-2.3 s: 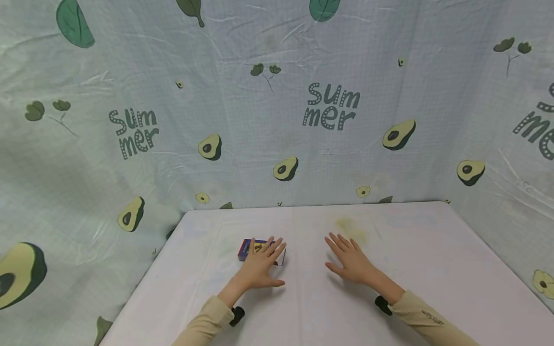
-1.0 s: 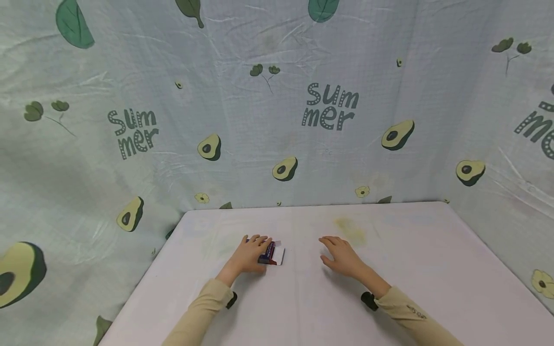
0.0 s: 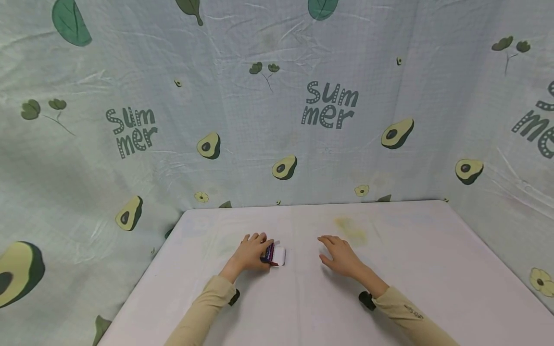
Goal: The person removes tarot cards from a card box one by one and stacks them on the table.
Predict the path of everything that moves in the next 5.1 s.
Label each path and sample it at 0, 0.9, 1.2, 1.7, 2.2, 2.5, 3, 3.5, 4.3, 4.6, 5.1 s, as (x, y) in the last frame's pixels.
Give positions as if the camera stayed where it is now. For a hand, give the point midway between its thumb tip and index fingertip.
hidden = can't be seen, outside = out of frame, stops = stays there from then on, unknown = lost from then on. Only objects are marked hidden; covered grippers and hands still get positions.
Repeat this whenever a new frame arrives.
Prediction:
purple tarot card box: (262, 253) (273, 257) (277, 258) (282, 259) (283, 259) (286, 261) (290, 262) (289, 265) stops
left hand: (269, 254) (281, 257) (283, 260) (288, 261) (289, 262) (291, 264) (296, 265) (297, 269) stops
right hand: (315, 247) (306, 252) (302, 253) (301, 257) (302, 261) (302, 263) (304, 262) (303, 266) stops

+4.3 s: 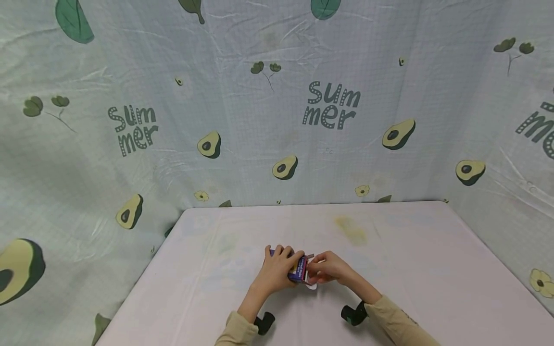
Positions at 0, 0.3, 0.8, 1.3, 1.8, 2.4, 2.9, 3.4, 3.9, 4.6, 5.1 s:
purple tarot card box: (290, 265) (290, 265) (289, 267) (286, 270) (283, 271) (284, 272) (283, 272) (277, 273) stops
blue-backed tarot card: hidden (308, 273) (308, 273) (310, 276) (313, 277) (321, 277) (324, 274) (332, 265) (350, 255) (364, 246) (361, 246)
left hand: (298, 269) (298, 269) (298, 271) (296, 274) (293, 275) (292, 276) (291, 276) (286, 276) stops
right hand: (304, 269) (305, 268) (307, 267) (315, 268) (323, 265) (334, 264) (340, 268) (346, 265) (360, 265) (370, 261) (368, 258)

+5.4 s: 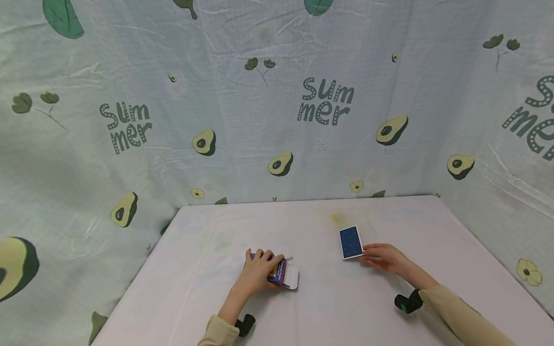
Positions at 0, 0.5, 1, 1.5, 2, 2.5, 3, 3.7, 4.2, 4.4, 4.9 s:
purple tarot card box: (271, 268) (272, 268) (273, 269) (273, 268) (274, 268) (275, 269) (275, 267) (280, 265) (285, 264) (287, 265) (290, 267)
left hand: (278, 272) (280, 272) (280, 272) (280, 271) (282, 271) (282, 272) (284, 270) (288, 269) (292, 268) (295, 268) (298, 269)
right hand: (357, 251) (355, 252) (356, 254) (356, 255) (357, 255) (355, 252) (348, 251) (334, 256) (322, 259) (317, 262) (310, 266)

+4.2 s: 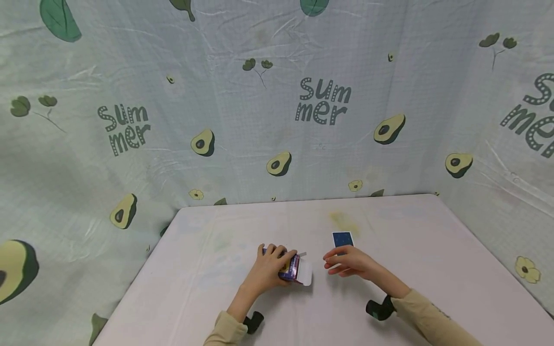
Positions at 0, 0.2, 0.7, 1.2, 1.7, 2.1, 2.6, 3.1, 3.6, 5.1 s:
right hand: (320, 259) (315, 261) (308, 266) (307, 267) (305, 268) (304, 268) (303, 268) (305, 267) (307, 266) (318, 266)

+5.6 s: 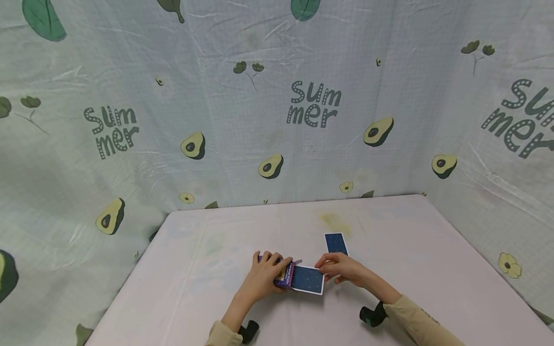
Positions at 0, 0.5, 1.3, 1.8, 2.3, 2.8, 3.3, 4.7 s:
blue-backed tarot card: (306, 280) (308, 281) (314, 276) (319, 271) (323, 268) (329, 266) (335, 258) (339, 243)
right hand: (314, 269) (319, 271) (326, 267) (330, 265) (335, 262) (341, 260) (347, 261) (347, 250)

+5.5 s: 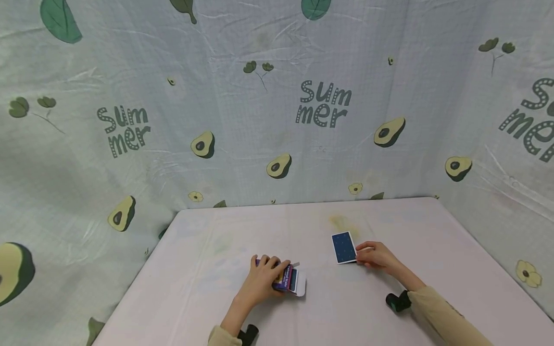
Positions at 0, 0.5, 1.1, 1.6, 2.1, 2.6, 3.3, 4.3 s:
purple tarot card box: (276, 274) (277, 274) (277, 274) (278, 273) (279, 273) (282, 271) (287, 271) (292, 272)
left hand: (284, 277) (284, 277) (285, 277) (285, 277) (286, 276) (289, 274) (294, 275) (300, 276)
right hand: (352, 254) (354, 255) (356, 257) (356, 257) (352, 256) (339, 258) (321, 267) (309, 273)

